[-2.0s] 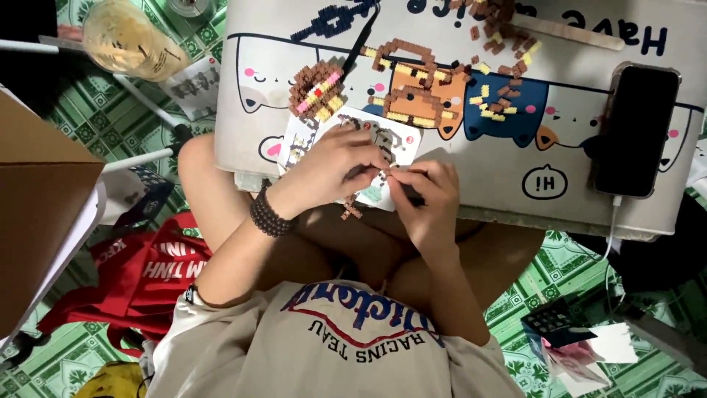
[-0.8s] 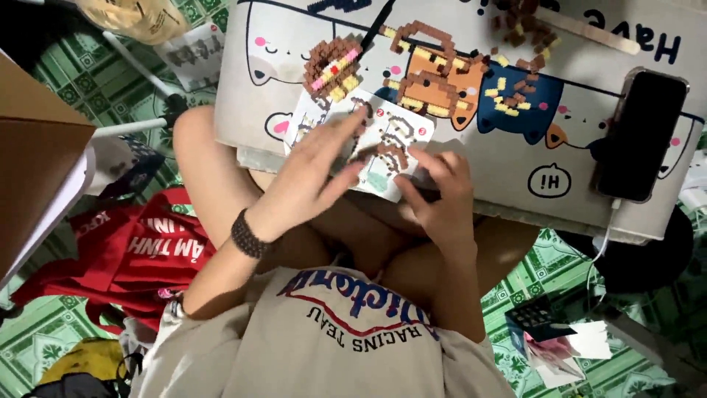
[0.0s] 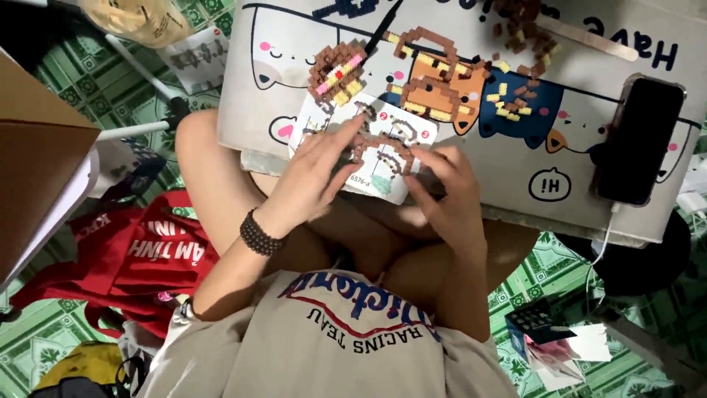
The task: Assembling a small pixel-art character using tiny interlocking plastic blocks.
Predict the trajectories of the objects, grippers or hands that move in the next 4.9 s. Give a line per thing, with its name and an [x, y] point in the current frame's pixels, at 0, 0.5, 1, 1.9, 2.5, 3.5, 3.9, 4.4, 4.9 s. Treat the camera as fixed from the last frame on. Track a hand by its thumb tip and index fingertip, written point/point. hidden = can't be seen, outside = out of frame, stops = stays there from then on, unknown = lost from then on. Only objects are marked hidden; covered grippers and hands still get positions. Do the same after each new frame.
brown arch-shaped block assembly: [382, 145] [394, 137] [396, 135] [388, 135] [388, 135] [393, 145] stops
tiny brown block: hidden hidden hidden [535, 101] hidden [422, 152] [421, 159] [423, 158] hidden
left hand: [356, 164]/[360, 119] [365, 162]/[363, 126] [373, 159]/[381, 128] [403, 206]/[412, 194] [405, 212]/[408, 201] [415, 202]/[416, 167] [413, 202]/[413, 167] [408, 199]/[414, 172] [406, 196]/[416, 167]
right hand: [406, 177]/[413, 147] [428, 169]/[435, 144] [415, 169]/[426, 135] [541, 105]/[536, 101] [460, 142]/[463, 151] [426, 154]/[424, 152] [426, 164]/[422, 165] [430, 165]/[424, 162] [427, 168]/[423, 171]

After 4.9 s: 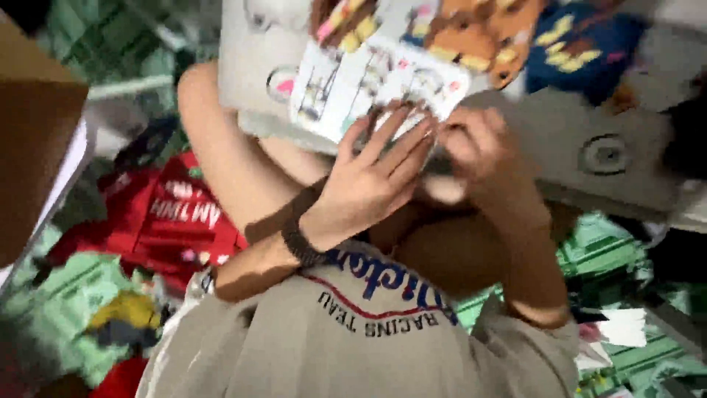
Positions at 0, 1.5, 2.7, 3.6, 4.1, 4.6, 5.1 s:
brown arch-shaped block assembly: [402, 107] [405, 126] [409, 93] [409, 93] [398, 77] [395, 96] [404, 104]
left hand: [420, 167]/[432, 135] [387, 197]/[365, 131] [384, 145]/[388, 101] [373, 160]/[359, 84] [374, 127]/[381, 76] [361, 124]/[376, 79] [347, 108]/[364, 86]
right hand: [445, 135]/[441, 139] [421, 168]/[427, 143] [408, 182]/[416, 150] [434, 208]/[424, 208] [549, 87]/[550, 73] [555, 86]/[550, 83] [527, 106]/[527, 111]

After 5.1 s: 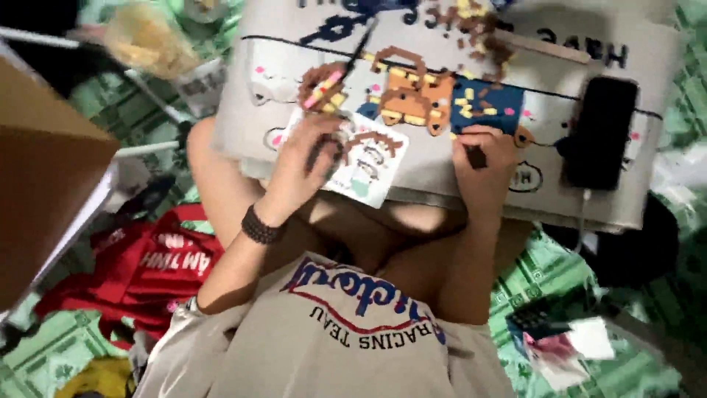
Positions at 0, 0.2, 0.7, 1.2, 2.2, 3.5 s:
brown arch-shaped block assembly: [371, 138] [375, 134] [370, 133] [368, 131] [357, 133] [353, 140]
tiny brown block: hidden hidden hidden [451, 68] [354, 156] [344, 158]
left hand: [330, 143]/[341, 127] [339, 143]/[346, 129] [340, 149]/[348, 135] [332, 140]/[345, 139] [335, 141]/[346, 140] [334, 152]/[334, 155]
right hand: [459, 138]/[459, 141] [457, 135]/[455, 137] [464, 65]/[464, 61] [456, 71]/[456, 68] [358, 157]/[358, 160] [349, 163]/[349, 159]

